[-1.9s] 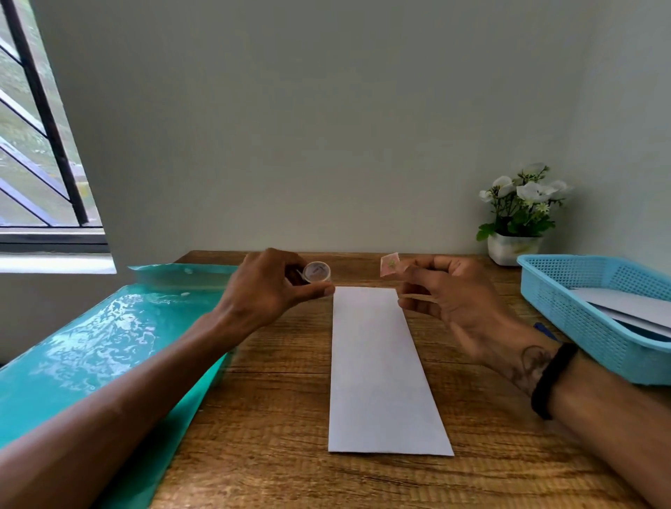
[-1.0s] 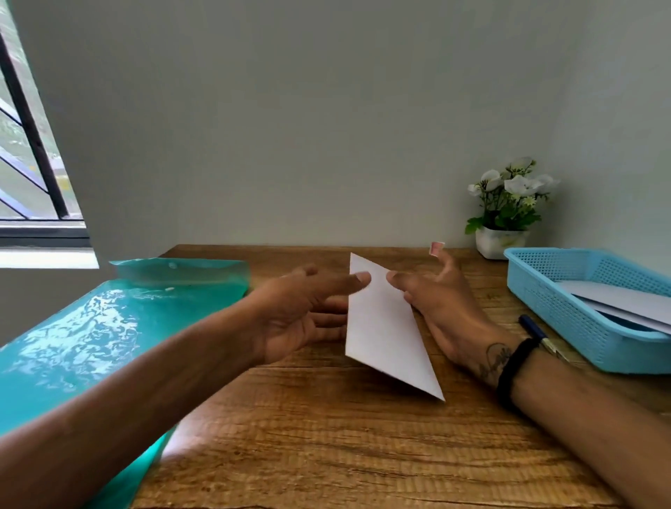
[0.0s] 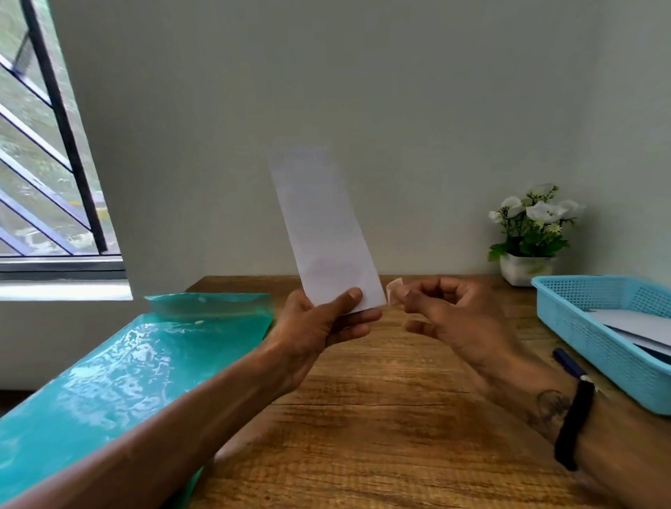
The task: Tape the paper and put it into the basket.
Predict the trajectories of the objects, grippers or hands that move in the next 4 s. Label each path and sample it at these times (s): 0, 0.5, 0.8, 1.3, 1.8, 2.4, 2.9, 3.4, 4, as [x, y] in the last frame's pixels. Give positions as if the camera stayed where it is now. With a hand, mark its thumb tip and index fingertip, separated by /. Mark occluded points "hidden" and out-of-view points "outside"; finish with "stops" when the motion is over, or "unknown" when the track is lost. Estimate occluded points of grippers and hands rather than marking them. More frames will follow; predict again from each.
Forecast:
white folded paper envelope: [326, 231] [337, 236] [338, 235] [336, 241] [338, 241] [344, 240] [348, 236] [354, 232] [354, 226]
small pink piece of tape: [394, 291] [391, 301] [388, 306] [384, 310] [383, 310] [386, 313] [391, 313] [402, 303] [340, 317]
left hand: [357, 293]/[354, 288] [366, 293]/[371, 291] [373, 296]/[374, 290] [371, 303]/[372, 294] [376, 304]/[369, 289] [372, 304]/[367, 292] [382, 318]/[368, 301] [387, 316]/[369, 294] [337, 199]/[345, 206]
right hand: [397, 285]/[399, 292] [393, 299]/[395, 303] [392, 300]/[396, 307] [390, 304]/[395, 307] [391, 306]/[394, 309] [393, 306]/[412, 286] [403, 311]/[413, 279] [410, 314]/[424, 273] [434, 176]/[436, 116]

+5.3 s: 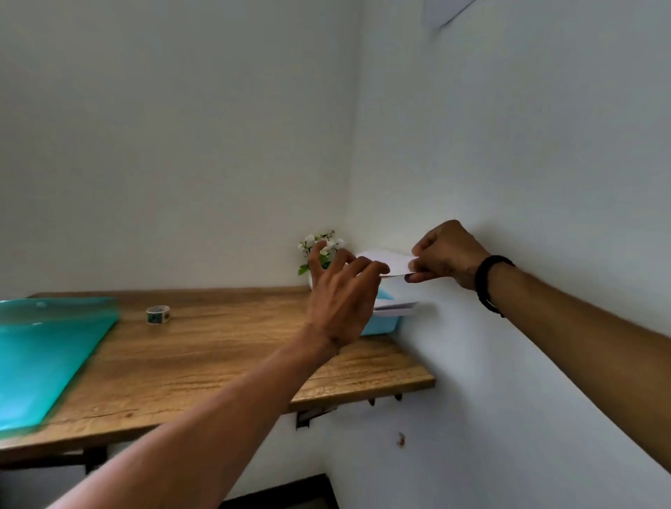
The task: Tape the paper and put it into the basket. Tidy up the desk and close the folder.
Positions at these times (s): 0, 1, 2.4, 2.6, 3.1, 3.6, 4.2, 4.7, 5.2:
white folded paper envelope: [384, 263] [386, 300] [379, 303] stops
small roll of printed tape: [158, 315] [158, 315] [162, 313] [188, 313] [278, 294] [280, 289] stops
left hand: [370, 285]/[381, 275] [372, 303]/[375, 297] [166, 312]/[164, 300] [196, 309]/[195, 304] [278, 292]/[278, 290] [279, 289]/[279, 284] [277, 287]/[277, 278] [279, 290]/[271, 289] [276, 301]/[272, 301]
right hand: [420, 268]/[419, 260] [415, 303]/[406, 300] [307, 308]/[306, 304] [310, 308]/[309, 308] [298, 293]/[296, 299] [295, 295]/[294, 299] [292, 285]/[293, 288] [293, 293]/[289, 289] [294, 296]/[291, 297]

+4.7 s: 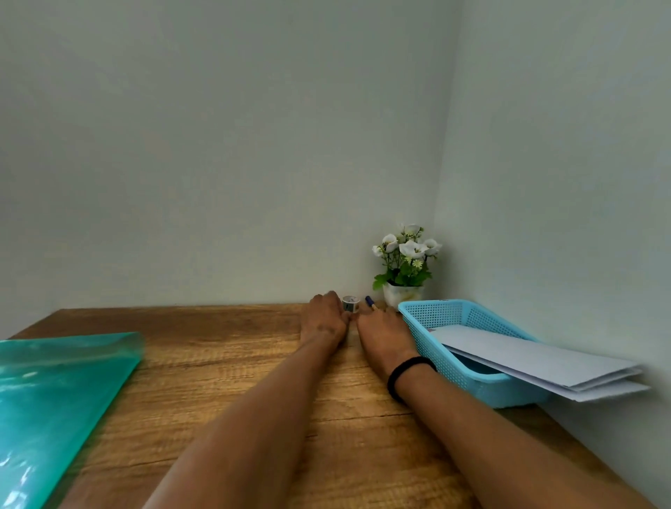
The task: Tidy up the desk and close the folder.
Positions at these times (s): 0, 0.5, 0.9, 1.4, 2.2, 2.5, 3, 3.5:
translucent teal plastic folder: [47, 399] [47, 399] [47, 399] [47, 399] [114, 423] [108, 427] [114, 396] [115, 414]
left hand: [348, 311]/[337, 308] [348, 332]/[341, 329] [346, 363]/[340, 358] [138, 375]/[143, 373] outside/[0, 412] [0, 416]/outside [43, 366]/[58, 359] [89, 332]/[94, 328]
right hand: [371, 320]/[363, 311] [381, 333]/[372, 331] [392, 362]/[385, 371] [193, 408]/[192, 382] [58, 366]/[39, 367] [51, 377]/[34, 372] [51, 364]/[82, 348] [108, 318]/[121, 307]

